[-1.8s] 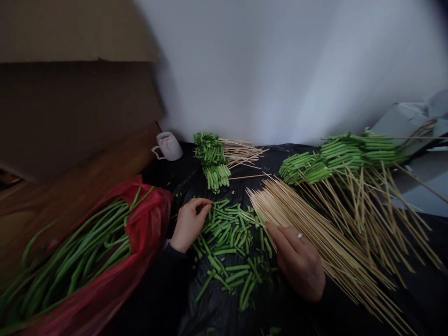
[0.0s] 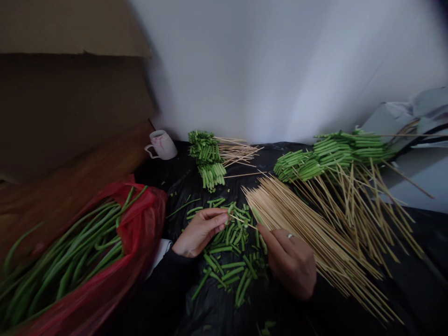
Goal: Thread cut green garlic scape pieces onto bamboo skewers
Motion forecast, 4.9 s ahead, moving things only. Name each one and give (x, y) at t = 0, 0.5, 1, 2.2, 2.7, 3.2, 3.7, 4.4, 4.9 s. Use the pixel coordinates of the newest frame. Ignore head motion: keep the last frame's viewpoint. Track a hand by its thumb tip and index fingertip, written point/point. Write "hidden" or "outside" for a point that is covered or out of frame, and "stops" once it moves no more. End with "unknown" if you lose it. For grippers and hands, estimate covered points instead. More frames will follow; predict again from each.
bamboo skewer: (253, 227) (253, 230) (253, 228) (254, 230) (254, 233) (253, 237) (257, 227) stops
cut green garlic scape piece: (229, 213) (241, 225) (230, 213) (232, 216) (233, 219) (243, 227) (248, 220) (246, 221) (244, 223)
cut green garlic scape piece: hidden hidden hidden hidden hidden hidden hidden (197, 203) (225, 209)
left hand: (230, 216)/(230, 213) (240, 227)/(238, 224) (231, 216)/(231, 213) (232, 219)/(230, 214) (235, 223)/(233, 220) (241, 230)/(239, 228) (207, 201)/(208, 198) (193, 206)/(196, 206) (226, 213)/(230, 209)
right hand: (271, 241)/(258, 225) (269, 242)/(256, 228) (270, 242)/(258, 227) (270, 241)/(257, 233) (270, 244)/(256, 237) (267, 246)/(254, 240) (270, 239)/(258, 230) stops

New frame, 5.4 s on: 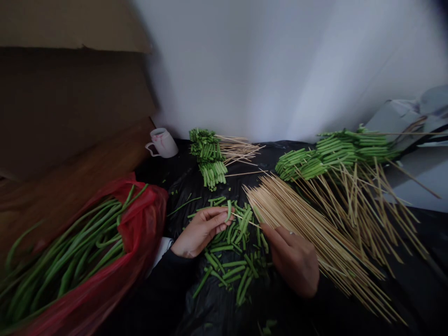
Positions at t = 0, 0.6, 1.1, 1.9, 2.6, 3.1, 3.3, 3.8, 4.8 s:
cut green garlic scape piece: (229, 210) (228, 211) (229, 211) (231, 214) (238, 222) (246, 215) (245, 215) (245, 215) (240, 222)
cut green garlic scape piece: hidden hidden hidden hidden hidden hidden hidden (223, 208) (229, 215)
left hand: (230, 215)/(234, 210) (229, 212)/(232, 211) (230, 214)/(233, 214) (233, 216)/(234, 217) (238, 221)/(238, 220) (229, 247)/(224, 245) (225, 255)/(225, 249) (225, 212)/(224, 211) (231, 216)/(233, 218)

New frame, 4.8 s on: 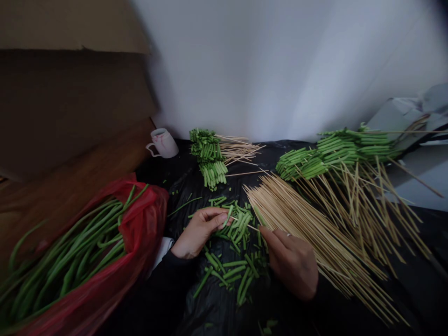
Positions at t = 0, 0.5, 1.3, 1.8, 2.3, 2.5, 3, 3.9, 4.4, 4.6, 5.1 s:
bamboo skewer: (256, 229) (256, 230) (256, 228) (263, 221) (260, 224) (257, 227) (257, 228) (255, 230) (255, 233) (255, 233) (262, 224)
cut green garlic scape piece: (245, 225) (245, 224) (245, 222) (252, 215) (249, 217) (246, 223) (245, 224) (245, 225) (244, 228) (244, 227) (251, 216)
cut green garlic scape piece: (241, 222) (241, 222) (241, 220) (248, 213) (245, 215) (242, 220) (241, 221) (240, 223) (239, 225) (239, 225) (247, 214)
cut green garlic scape piece: (230, 215) (233, 215) (236, 218) (243, 211) (240, 213) (237, 217) (237, 218) (237, 220) (236, 222) (236, 222) (243, 213)
cut green garlic scape piece: hidden hidden hidden hidden (223, 212) (224, 215) (227, 215) (231, 217) (232, 220) (232, 220) (238, 211)
left hand: (231, 216)/(233, 218) (232, 217)/(231, 213) (231, 217)/(232, 218) (224, 224)/(221, 224) (226, 214)/(225, 212) (226, 213)/(229, 211) (229, 216)/(229, 210) (231, 217)/(230, 215) (233, 222)/(232, 219) (234, 223)/(233, 220) (221, 210)/(222, 211)
right hand: (270, 240)/(259, 229) (269, 240)/(258, 229) (271, 238)/(259, 228) (276, 232)/(265, 222) (273, 235)/(262, 225) (272, 237)/(260, 227) (272, 238)/(259, 228) (270, 240)/(257, 231) (269, 244)/(257, 235) (269, 244)/(256, 235) (274, 236)/(261, 227)

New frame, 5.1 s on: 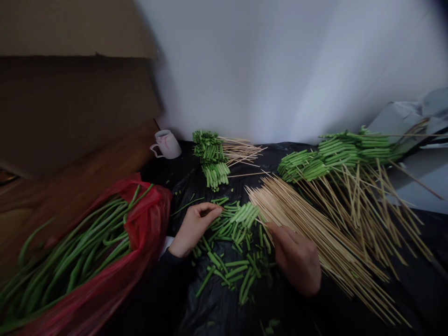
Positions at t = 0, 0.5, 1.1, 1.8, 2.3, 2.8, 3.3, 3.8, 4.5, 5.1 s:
bamboo skewer: (264, 224) (266, 223) (264, 223) (256, 230) (256, 231) (256, 233) (253, 237) (252, 239) (253, 231) (251, 233)
cut green garlic scape piece: (253, 217) (255, 215) (254, 216) (246, 225) (246, 226) (245, 226) (240, 224) (239, 226) (236, 214) hidden
cut green garlic scape piece: (249, 215) (251, 213) (250, 214) (242, 222) (242, 223) (241, 223) (235, 222) (235, 224) (232, 211) hidden
cut green garlic scape piece: (245, 213) (247, 212) (245, 212) (238, 220) (238, 221) (237, 221) (231, 221) (230, 223) (228, 209) hidden
cut green garlic scape piece: (241, 211) (242, 210) (241, 211) (235, 219) (235, 219) (234, 220) (227, 220) (226, 222) (224, 207) hidden
cut green garlic scape piece: hidden hidden (227, 217) (231, 215) (231, 216) (231, 217) (223, 220) (223, 222) (220, 206) hidden
left hand: (224, 210)/(225, 211) (224, 220)/(224, 223) (229, 217)/(229, 218) (232, 215)/(234, 213) (233, 218)/(232, 215) (235, 220)/(235, 216) (241, 231)/(237, 232) (241, 234)/(236, 236) (239, 221)/(236, 221) (232, 218)/(233, 216)
right hand: (276, 236)/(263, 227) (275, 232)/(266, 225) (274, 233)/(264, 226) (272, 241)/(258, 232) (271, 242)/(258, 234) (269, 243)/(256, 235) (268, 246)/(255, 239) (267, 249)/(254, 245) (263, 242)/(253, 237) (262, 244)/(251, 243)

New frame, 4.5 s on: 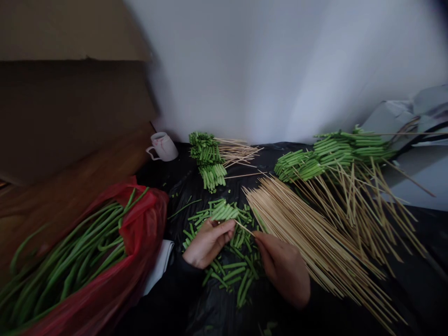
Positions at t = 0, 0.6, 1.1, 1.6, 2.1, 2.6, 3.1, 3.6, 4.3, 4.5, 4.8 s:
cut green garlic scape piece: (233, 216) hidden hidden hidden (238, 225) stops
cut green garlic scape piece: (229, 213) hidden hidden hidden hidden (237, 220) stops
cut green garlic scape piece: (225, 211) hidden hidden hidden hidden hidden hidden (231, 219) stops
cut green garlic scape piece: (221, 209) hidden hidden hidden hidden hidden hidden hidden (228, 218) stops
left hand: (236, 223)/(233, 223) (229, 220)/(230, 218) (229, 221)/(226, 223) (238, 227)/(240, 220) (228, 215)/(229, 214) (226, 214)/(231, 208) (230, 216)/(232, 214) (221, 210)/(225, 207) (218, 207)/(221, 206) (219, 210)/(223, 209) (220, 208)/(224, 204)
right hand: (260, 243)/(250, 239) (259, 246)/(248, 245) (257, 247)/(247, 246) (256, 244)/(246, 246) stops

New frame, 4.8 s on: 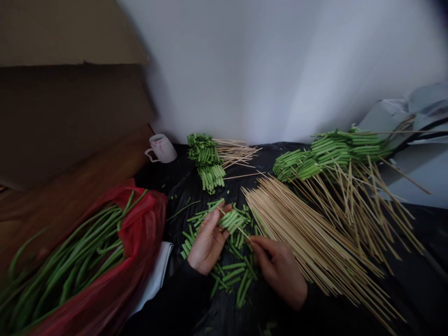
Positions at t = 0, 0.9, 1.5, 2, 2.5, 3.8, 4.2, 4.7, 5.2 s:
bamboo skewer: (246, 236) (245, 240) (245, 240) (257, 228) (271, 216) (259, 226) stops
cut green garlic scape piece: (237, 225) (235, 228) (235, 228) (249, 223) (264, 212) (254, 225) stops
cut green garlic scape piece: (234, 221) (231, 225) (232, 224) (244, 221) (260, 209) (249, 223) stops
cut green garlic scape piece: (230, 218) (228, 222) (229, 222) (240, 221) (256, 208) (245, 221) stops
cut green garlic scape piece: (227, 217) (224, 220) (226, 219) (235, 219) (252, 206) (241, 219) stops
cut green garlic scape piece: hidden (221, 218) (223, 216) (231, 218) (248, 205) (236, 217) stops
left hand: (218, 209)/(222, 205) (216, 208)/(218, 209) (221, 211)/(223, 212) (228, 214)/(229, 214) (219, 216)/(223, 213) (227, 218)/(227, 211) stops
right hand: (252, 244)/(244, 244) (251, 246)/(244, 251) (250, 246)/(242, 248) (266, 235)/(256, 230) (276, 224)/(271, 219) (271, 236)/(257, 227) stops

